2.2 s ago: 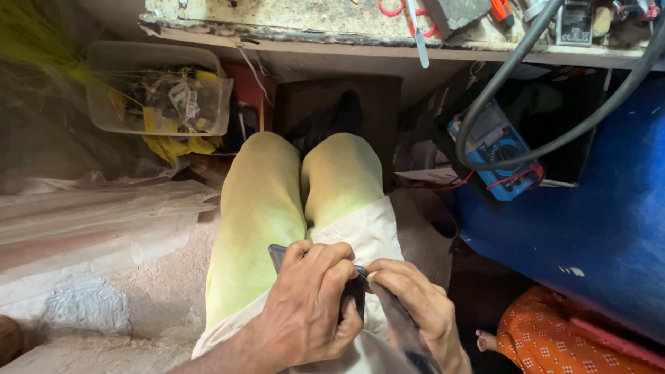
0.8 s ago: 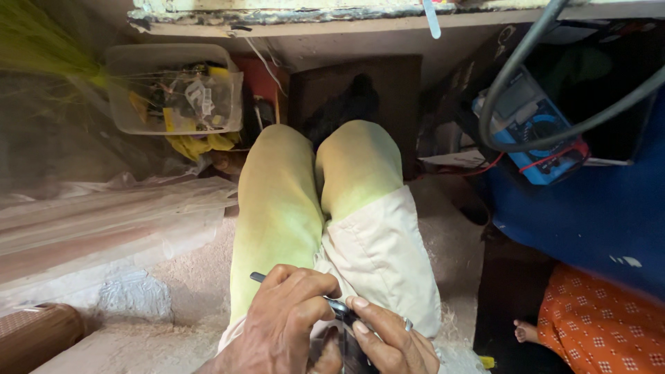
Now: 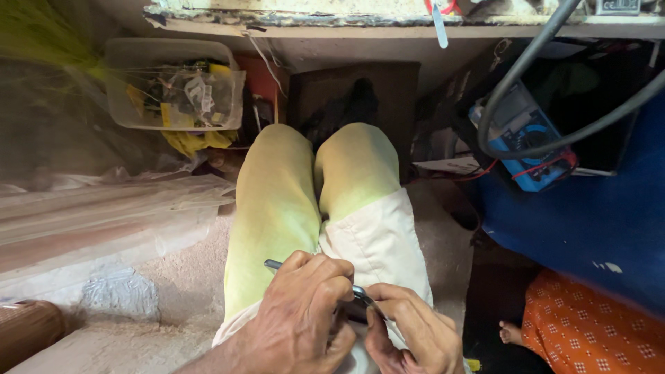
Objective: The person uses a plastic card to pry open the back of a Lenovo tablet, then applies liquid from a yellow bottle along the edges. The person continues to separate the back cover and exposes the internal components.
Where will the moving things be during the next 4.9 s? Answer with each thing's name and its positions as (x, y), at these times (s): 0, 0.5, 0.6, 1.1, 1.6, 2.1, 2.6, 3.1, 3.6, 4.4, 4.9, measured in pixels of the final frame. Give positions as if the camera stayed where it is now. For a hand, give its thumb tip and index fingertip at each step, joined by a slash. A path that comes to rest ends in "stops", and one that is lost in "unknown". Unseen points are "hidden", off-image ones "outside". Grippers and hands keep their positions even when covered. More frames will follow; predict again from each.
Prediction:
black tablet: (324, 306) (324, 304) (324, 304) (330, 289) (336, 277) (337, 270) (336, 269) (341, 275) (338, 281) (337, 282) (339, 287)
dark plastic card: (380, 317) (383, 344) (382, 342) (399, 340) (400, 326) (401, 306) (405, 294) (410, 260) (390, 246) (392, 262) (376, 251)
left hand: (346, 322)/(347, 291) (348, 320)/(347, 289) (347, 320)/(348, 287) (347, 308)/(345, 276) (374, 269)/(353, 252) (373, 245)/(349, 228) (373, 247)/(348, 231) (348, 264)/(346, 248) (347, 280)/(351, 255) (348, 291)/(348, 267) (352, 290)/(351, 257)
right hand: (371, 309)/(378, 303) (375, 322)/(381, 305) (374, 324)/(378, 305) (376, 326)/(380, 319) (380, 332)/(381, 313) (378, 322)/(383, 324) (376, 305)/(381, 300) (371, 276)/(375, 269) (372, 278)/(372, 276) (371, 274)/(368, 267) (370, 280)/(375, 263)

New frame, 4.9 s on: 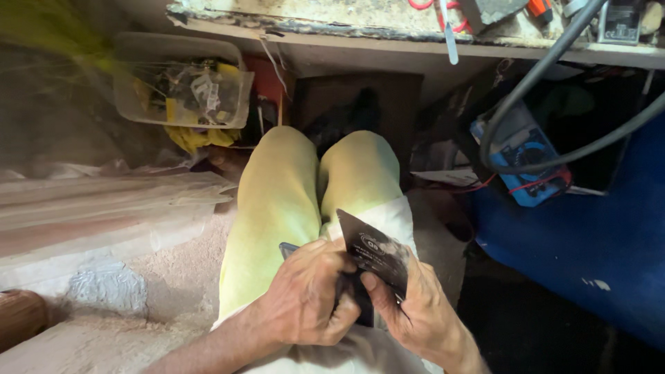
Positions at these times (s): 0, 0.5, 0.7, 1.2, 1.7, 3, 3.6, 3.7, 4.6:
black tablet: (338, 286) (345, 289) (355, 293) (377, 298) (326, 314) (323, 317) (319, 297) (314, 296) (302, 272)
dark plastic card: (374, 252) (377, 259) (359, 253) (400, 237) (434, 290) (408, 277) (410, 257) (411, 261) (379, 227)
left hand: (350, 289)/(351, 257) (356, 301)/(334, 230) (362, 314)/(351, 233) (366, 286)/(377, 246) (373, 307)/(381, 276) (375, 310)/(379, 280) (281, 261)/(276, 249) (273, 252)/(277, 239) (258, 208)/(251, 229)
right hand: (368, 280)/(373, 264) (375, 281)/(371, 257) (370, 277)/(367, 248) (406, 268)/(401, 242) (405, 304)/(408, 290) (400, 296)/(399, 288) (404, 279)/(397, 273) (403, 282)/(395, 277) (454, 241)/(483, 214)

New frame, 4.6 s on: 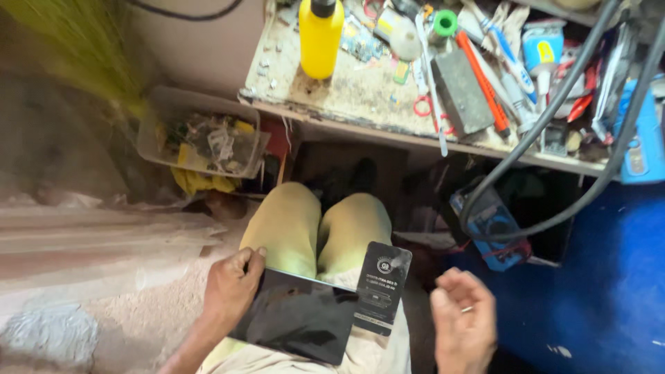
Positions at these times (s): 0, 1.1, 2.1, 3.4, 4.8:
yellow bottle: (320, 37) (357, 300) (343, 288) (405, 310) (344, 104)
left hand: (262, 252)/(252, 271) (255, 270)/(258, 257) (256, 281)/(256, 264) (247, 280)/(250, 262) (243, 279)/(248, 255)
right hand: (435, 292)/(457, 269) (337, 311)/(350, 273) (339, 304)/(336, 268) (403, 327)/(409, 287) (269, 315)/(286, 271)

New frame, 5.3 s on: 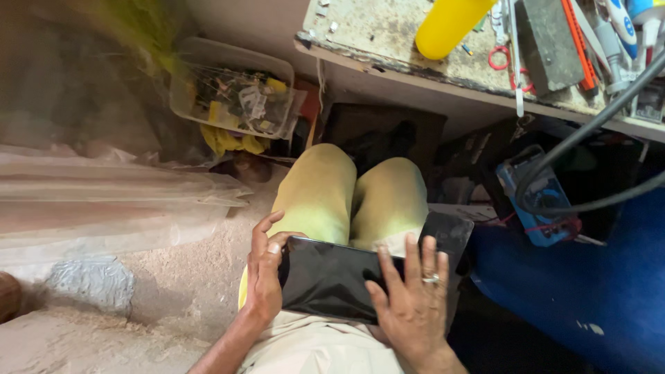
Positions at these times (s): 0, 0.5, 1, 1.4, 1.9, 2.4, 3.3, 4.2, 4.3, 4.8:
black tablet: (338, 280) (335, 278) (334, 279) (342, 281) (350, 277) (353, 274) (358, 272) (362, 266) (354, 258) (353, 262)
dark plastic card: (444, 249) (444, 249) (444, 249) (444, 249) (444, 249) (455, 273) (453, 279) (451, 270) (454, 266) (455, 266)
left hand: (275, 244)/(282, 217) (275, 243)/(282, 216) (273, 245)/(288, 223) (276, 240)/(281, 212) (276, 243)/(294, 219) (298, 222)/(299, 197) (349, 206)/(333, 214) (366, 280)/(383, 235) (345, 326)/(407, 266) (365, 335)/(411, 264)
right hand: (369, 282)/(381, 247) (335, 281)/(349, 240) (361, 285)/(372, 247) (389, 293)/(407, 263) (286, 267)/(292, 225) (453, 292)/(472, 271) (423, 292)/(422, 290) (422, 284)/(420, 280) (426, 279)/(423, 275) (422, 280)/(420, 283)

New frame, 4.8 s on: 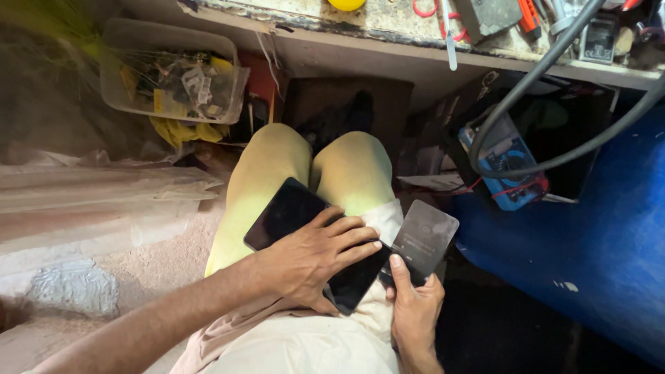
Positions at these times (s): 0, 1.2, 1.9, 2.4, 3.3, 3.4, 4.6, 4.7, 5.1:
dark plastic card: (421, 242) (420, 232) (421, 227) (418, 224) (467, 205) (436, 212) (423, 227) (420, 228) (401, 229)
left hand: (333, 320)/(377, 243) (346, 319)/(371, 250) (357, 312)/(372, 241) (357, 310)/(371, 240) (339, 320)/(363, 254) (333, 321)/(360, 260) (335, 323)/(349, 265) stops
right hand: (396, 258)/(394, 261) (395, 251)/(394, 256) (397, 240)/(393, 244) (396, 235)/(392, 240) (437, 227)/(434, 229) (409, 239)/(407, 239) (396, 253)/(396, 250) (394, 253)/(395, 248) (388, 251)/(391, 243)

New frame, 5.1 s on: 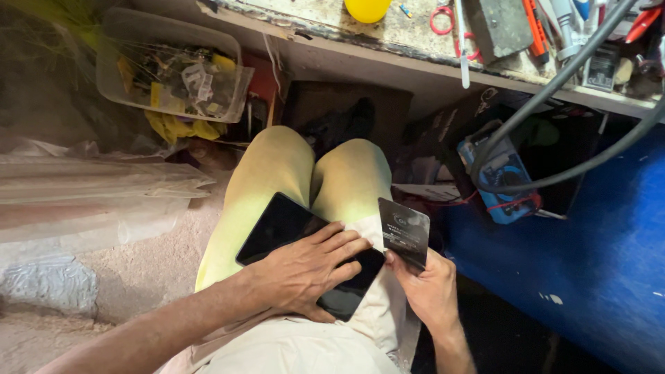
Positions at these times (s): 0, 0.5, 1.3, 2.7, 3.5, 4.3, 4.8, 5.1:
dark plastic card: (404, 234) (395, 255) (369, 232) (298, 164) (321, 170) (344, 212) (342, 207) (365, 237)
left hand: (335, 326)/(352, 267) (334, 323)/(347, 261) (284, 224)/(267, 196) (284, 224)/(270, 196) (287, 227)/(270, 198) (291, 232)/(275, 203) (310, 206)/(299, 191) (315, 212)/(304, 201)
right hand: (389, 255)/(392, 247) (382, 253)/(385, 244) (361, 253)/(370, 247) (306, 201)/(310, 193) (307, 204)/(316, 198) (346, 252)/(351, 241) (349, 247)/(357, 238) (363, 274)/(371, 268)

